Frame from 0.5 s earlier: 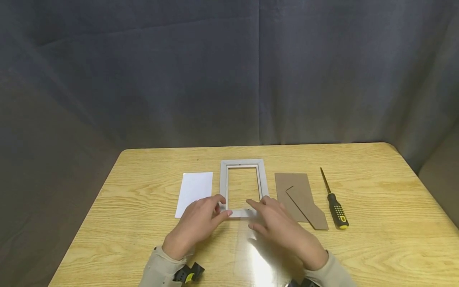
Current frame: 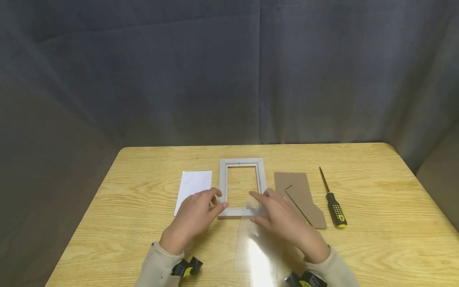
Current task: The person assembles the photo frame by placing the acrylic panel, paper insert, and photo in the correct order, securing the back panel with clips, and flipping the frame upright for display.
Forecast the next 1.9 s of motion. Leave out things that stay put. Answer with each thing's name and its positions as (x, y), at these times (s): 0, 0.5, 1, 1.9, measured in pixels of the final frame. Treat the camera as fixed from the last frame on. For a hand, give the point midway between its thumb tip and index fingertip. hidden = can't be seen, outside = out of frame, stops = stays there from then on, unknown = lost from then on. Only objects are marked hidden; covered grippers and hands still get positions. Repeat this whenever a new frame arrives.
clear acrylic panel: (258, 238) (262, 215) (267, 206) (263, 190)
right hand: (250, 201) (253, 193) (257, 189) (254, 170)

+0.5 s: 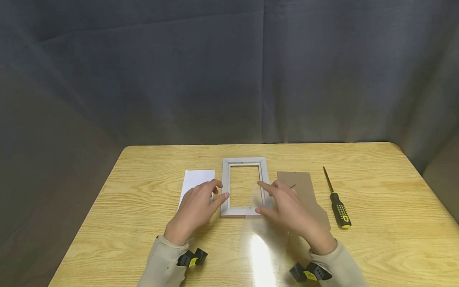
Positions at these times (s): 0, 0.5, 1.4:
clear acrylic panel: (265, 215) (270, 206) (266, 190)
right hand: (256, 192) (260, 188) (257, 170)

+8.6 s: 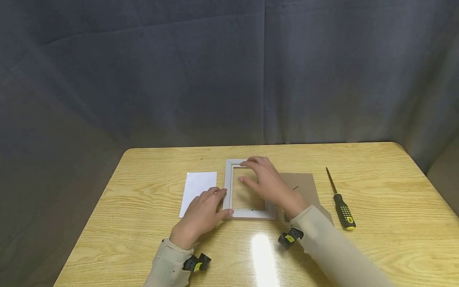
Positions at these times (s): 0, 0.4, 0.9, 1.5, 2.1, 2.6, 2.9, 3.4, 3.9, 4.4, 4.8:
left hand: (231, 197) (230, 196) (230, 195) (231, 195) (222, 189) (204, 182) (196, 180) (196, 196) (196, 195) (197, 195) (194, 188)
right hand: (240, 169) (245, 175) (245, 183) (245, 186) (245, 187) (244, 188) stops

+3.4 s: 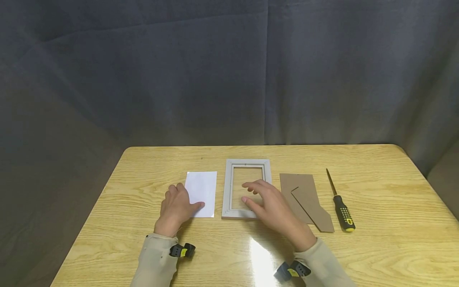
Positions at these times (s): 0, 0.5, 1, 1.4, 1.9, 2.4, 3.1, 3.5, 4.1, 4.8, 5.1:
white paper sheet: (199, 194) (199, 194) (200, 197) (199, 198) (198, 195) (198, 191) (198, 186) (201, 185) (212, 180) (220, 176) (225, 177)
left hand: (196, 195) (195, 195) (197, 195) (194, 187) (190, 180) (190, 177) (192, 173) (196, 172) (206, 167) (213, 164) (218, 164)
right hand: (242, 189) (242, 190) (242, 190) (242, 190) (242, 189) (243, 189) (244, 188) (245, 187) (248, 185) (250, 183) (252, 182)

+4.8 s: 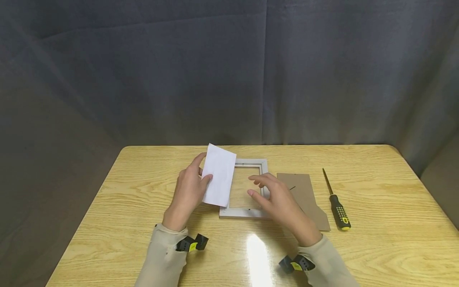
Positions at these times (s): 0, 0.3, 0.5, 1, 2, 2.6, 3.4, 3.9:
white paper sheet: (218, 175) (223, 176) (226, 177) (231, 179) (238, 184) (243, 186) stops
left hand: (211, 163) (216, 163) (218, 164) (225, 166) (230, 169) (233, 173) (236, 177) (235, 178)

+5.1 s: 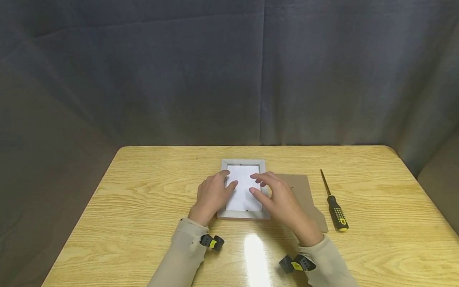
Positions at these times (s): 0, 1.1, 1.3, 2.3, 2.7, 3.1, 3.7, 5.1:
left hand: (234, 175) (232, 173) (231, 174) (239, 178) (243, 180) (248, 184) (255, 189) (261, 197)
right hand: (250, 181) (248, 182) (248, 183) (256, 180) (263, 178) (270, 176) (281, 180) (289, 191)

